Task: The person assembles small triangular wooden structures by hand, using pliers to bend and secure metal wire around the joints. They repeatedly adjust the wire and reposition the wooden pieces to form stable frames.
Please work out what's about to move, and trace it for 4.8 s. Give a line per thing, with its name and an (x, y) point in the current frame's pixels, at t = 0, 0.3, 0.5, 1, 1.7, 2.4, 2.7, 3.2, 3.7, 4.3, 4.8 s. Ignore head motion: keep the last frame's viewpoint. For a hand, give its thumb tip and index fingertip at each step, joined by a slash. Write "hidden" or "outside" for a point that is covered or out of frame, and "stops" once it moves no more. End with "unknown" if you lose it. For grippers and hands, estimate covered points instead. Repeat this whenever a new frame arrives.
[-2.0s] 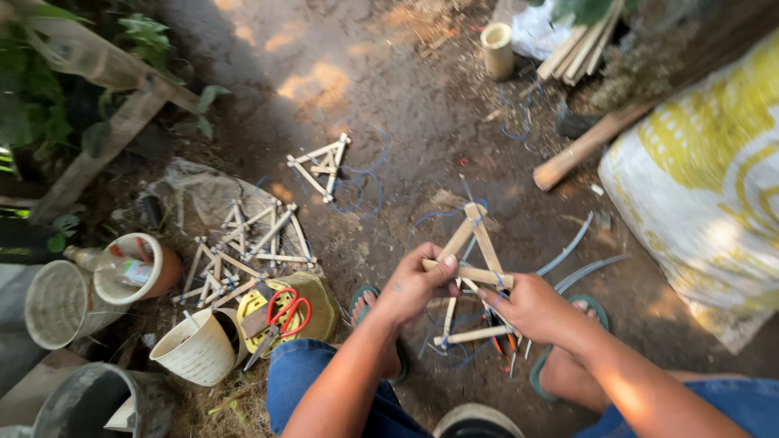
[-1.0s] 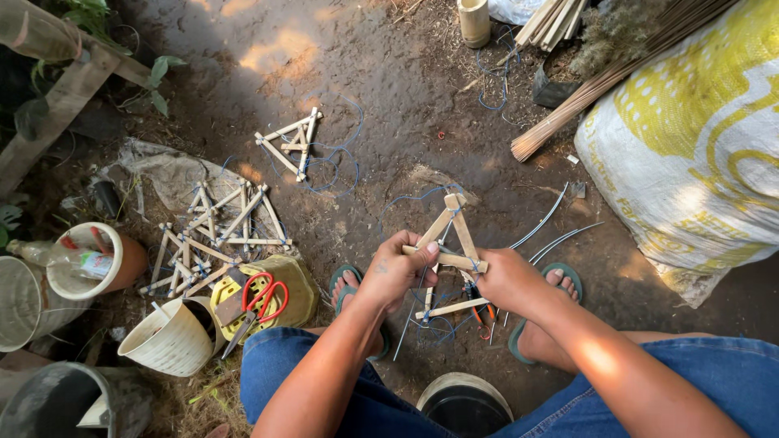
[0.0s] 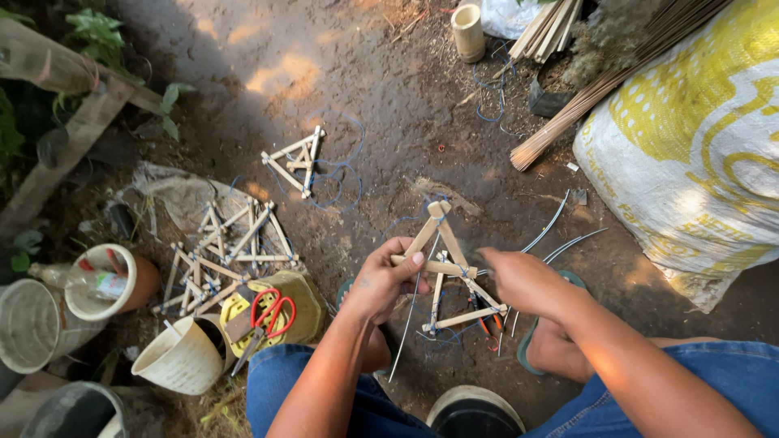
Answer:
triangular wooden stick frame: (436, 243) (446, 246) (452, 259) (453, 287) (459, 293) (472, 279) (473, 287) (475, 302) (474, 304) (473, 300) (463, 267)
gray metal pliers: (486, 254) (481, 223) (482, 238) (493, 257) (496, 251) (495, 230) (494, 233) (495, 233) (501, 237) (476, 254) (500, 251)
length of metal wire: (413, 302) (426, 313) (446, 318) (447, 335) (443, 345) (487, 265) (470, 268) (443, 356) (437, 345) (422, 359) (426, 355)
left hand: (420, 256)/(423, 253) (441, 264)/(447, 253) (451, 280)/(456, 266) (445, 261)/(455, 267) (448, 254)/(458, 267) (458, 261)/(457, 261) (463, 261)/(461, 271) (466, 261)/(465, 274) (470, 268)/(460, 279) (472, 274)/(458, 271) (471, 268)/(457, 261)
right hand: (492, 272)/(477, 250) (476, 242)/(475, 234) (474, 255)/(476, 247) (479, 275)/(479, 269) (486, 272)/(480, 260) (489, 250)/(482, 248) (484, 252)/(483, 253) (483, 249)/(483, 252) (486, 255)/(480, 257) (471, 267)/(471, 257) (482, 257)/(481, 253)

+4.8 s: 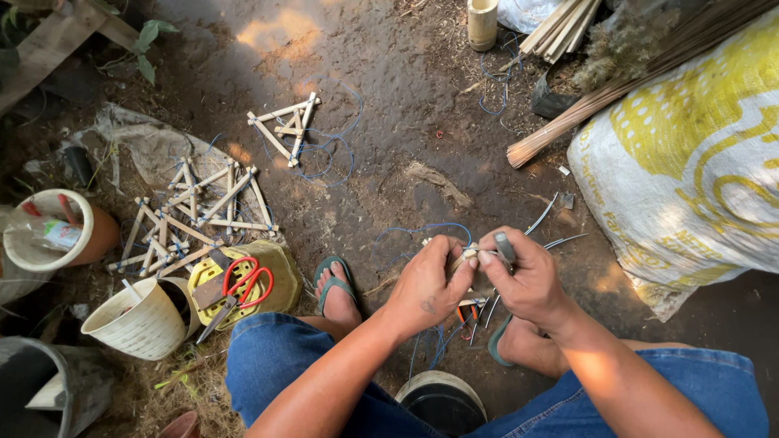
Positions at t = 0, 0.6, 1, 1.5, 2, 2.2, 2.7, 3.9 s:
triangular wooden stick frame: (464, 262) (448, 248) (451, 250) (449, 228) (453, 228) (444, 237) (452, 232) (432, 290)
gray metal pliers: (504, 249) (527, 251) (491, 239) (508, 239) (495, 240) (490, 235) (488, 245) (498, 311)
length of metal wire: (416, 347) (469, 244) (461, 246) (460, 240) (463, 251) (459, 248) (457, 253) (450, 305)
left hand: (473, 263)/(457, 254) (472, 254)/(431, 218) (462, 258)/(428, 216) (468, 248)/(421, 206) (460, 256)/(432, 206) (463, 253)/(424, 207) (461, 254)/(434, 206) (437, 301)/(417, 273)
right hand: (485, 254)/(485, 249) (497, 260)/(496, 259) (479, 257)/(474, 256) (481, 254)/(472, 251) (482, 270)/(468, 267) (473, 259)/(464, 260) (467, 273)/(459, 269) (503, 336)/(477, 330)

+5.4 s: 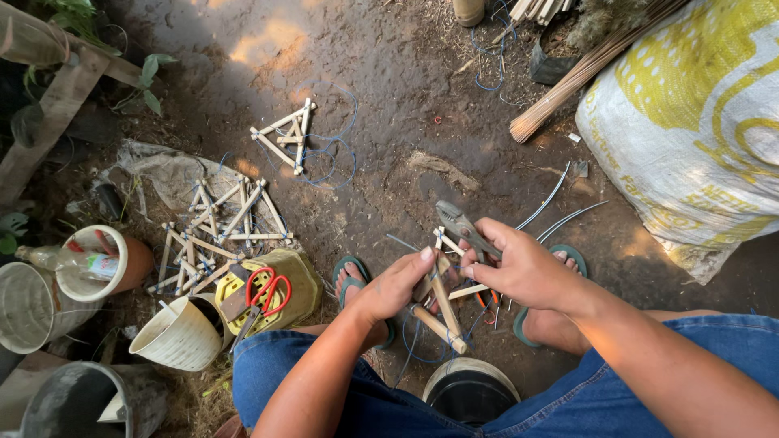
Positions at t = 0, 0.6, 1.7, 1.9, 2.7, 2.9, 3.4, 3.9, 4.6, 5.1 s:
triangular wooden stick frame: (438, 304) (463, 251) (468, 246) (462, 248) (429, 230) (434, 233) (436, 243) (438, 230) (436, 222) (434, 225)
gray metal pliers: (469, 234) (487, 206) (494, 200) (488, 207) (484, 250) (482, 248) (481, 248) (488, 227) (488, 231) (488, 238)
length of metal wire: (408, 246) (459, 200) (476, 273) (463, 287) (443, 212) (448, 215) (430, 285) (436, 289) (449, 228) (448, 234)
left hand: (428, 251)/(449, 277) (441, 238)/(437, 209) (449, 265)/(469, 225) (456, 278)/(460, 236) (441, 252)/(417, 239) (443, 256)/(416, 244) (443, 259)/(423, 249) (438, 252)/(433, 243) stops
right hand: (465, 267)/(458, 248) (471, 235)/(469, 240) (481, 238)/(479, 241) (477, 239)/(474, 247) (497, 275)/(473, 256) (498, 271)/(472, 237) (493, 268)/(471, 240) (490, 250)/(488, 261) (495, 252)/(485, 255) (497, 261)/(483, 259)

